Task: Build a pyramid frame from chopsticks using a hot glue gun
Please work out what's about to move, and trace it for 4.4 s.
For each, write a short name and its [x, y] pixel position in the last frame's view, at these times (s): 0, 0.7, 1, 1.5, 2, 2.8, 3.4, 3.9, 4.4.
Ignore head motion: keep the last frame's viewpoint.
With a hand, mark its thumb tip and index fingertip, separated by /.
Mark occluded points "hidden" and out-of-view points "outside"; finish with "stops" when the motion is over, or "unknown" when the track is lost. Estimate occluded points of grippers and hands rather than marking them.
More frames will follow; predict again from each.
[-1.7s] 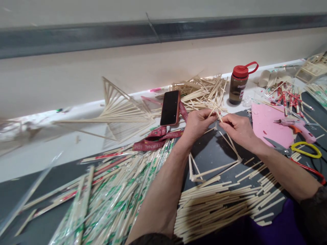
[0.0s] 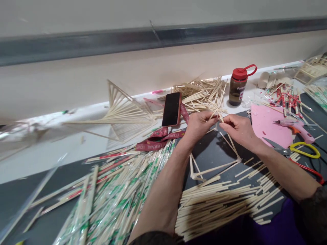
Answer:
left hand: [218, 119]/[216, 124] [219, 122]/[218, 115] [216, 119]/[214, 117] [214, 120]/[211, 120] [215, 119]/[213, 120] [215, 119]/[213, 120] [214, 119]/[213, 119] [217, 117]/[215, 107] [216, 113]/[216, 108]
right hand: [221, 124]/[225, 129] [221, 118]/[220, 115] [214, 119]/[214, 119] [215, 118]/[213, 120] [217, 117]/[216, 118] [216, 117]/[216, 120] stops

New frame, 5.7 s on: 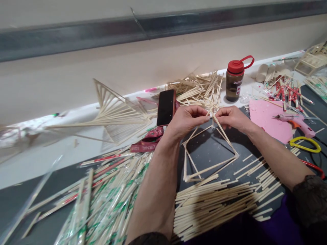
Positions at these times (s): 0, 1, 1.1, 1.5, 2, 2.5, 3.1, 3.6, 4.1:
right hand: [212, 122]/[215, 122] [256, 94]/[250, 92] [254, 92]/[248, 92] [215, 114]/[211, 110] [210, 114]/[208, 115] stops

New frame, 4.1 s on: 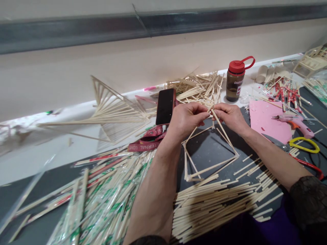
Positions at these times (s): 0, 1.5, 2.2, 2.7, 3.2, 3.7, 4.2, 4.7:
left hand: [211, 114]/[210, 115] [209, 114]/[208, 114] [216, 112]/[214, 109] [216, 113]/[214, 112] [215, 113]/[213, 112] stops
right hand: [212, 112]/[208, 113] [210, 112]/[209, 116] [210, 114]/[209, 119] [215, 120]/[217, 123] [216, 117]/[222, 123] [211, 118]/[213, 118] stops

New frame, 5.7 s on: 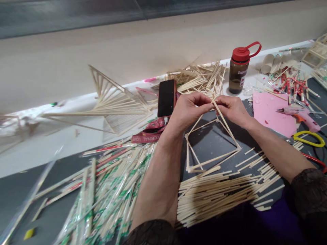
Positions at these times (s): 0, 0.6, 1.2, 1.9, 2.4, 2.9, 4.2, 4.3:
chopstick pyramid frame: [213, 138] [212, 138] [212, 138] [208, 139] [205, 138] [211, 139] stops
pink hot glue gun: [301, 116] [301, 116] [301, 116] [301, 116] [300, 114] [321, 97] [247, 96] [247, 96]
right hand: [213, 107]/[214, 111] [213, 107]/[210, 110] [212, 107]/[210, 110] [223, 109]/[222, 108] [301, 120]/[304, 123] [314, 105]/[306, 105] [245, 101]/[241, 107] [245, 101]/[242, 107]

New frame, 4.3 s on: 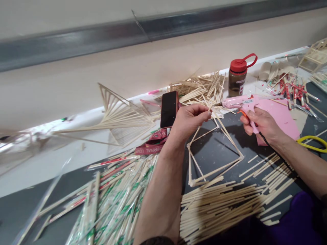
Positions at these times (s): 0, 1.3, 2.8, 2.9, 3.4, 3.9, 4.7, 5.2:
pink hot glue gun: [246, 105] [245, 105] [244, 107] [248, 107] [319, 107] [306, 118] [300, 120] [300, 120]
right hand: [245, 111]/[243, 115] [244, 113]/[244, 118] [243, 115]/[243, 121] [246, 114]/[245, 119] [312, 116]/[316, 115] [300, 122]/[317, 123] [209, 107]/[212, 109] [212, 112]/[211, 113]

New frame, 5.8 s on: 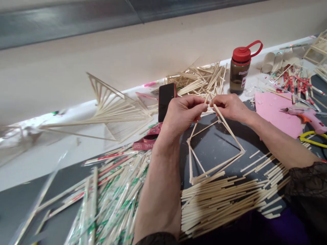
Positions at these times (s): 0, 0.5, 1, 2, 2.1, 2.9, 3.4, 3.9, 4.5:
left hand: [207, 107]/[209, 106] [207, 105]/[208, 103] [208, 105]/[209, 105] [207, 105]/[209, 104] [206, 105]/[209, 104] [208, 104]/[210, 104] [208, 105]/[211, 108] [204, 105]/[207, 105] [202, 102]/[206, 97]

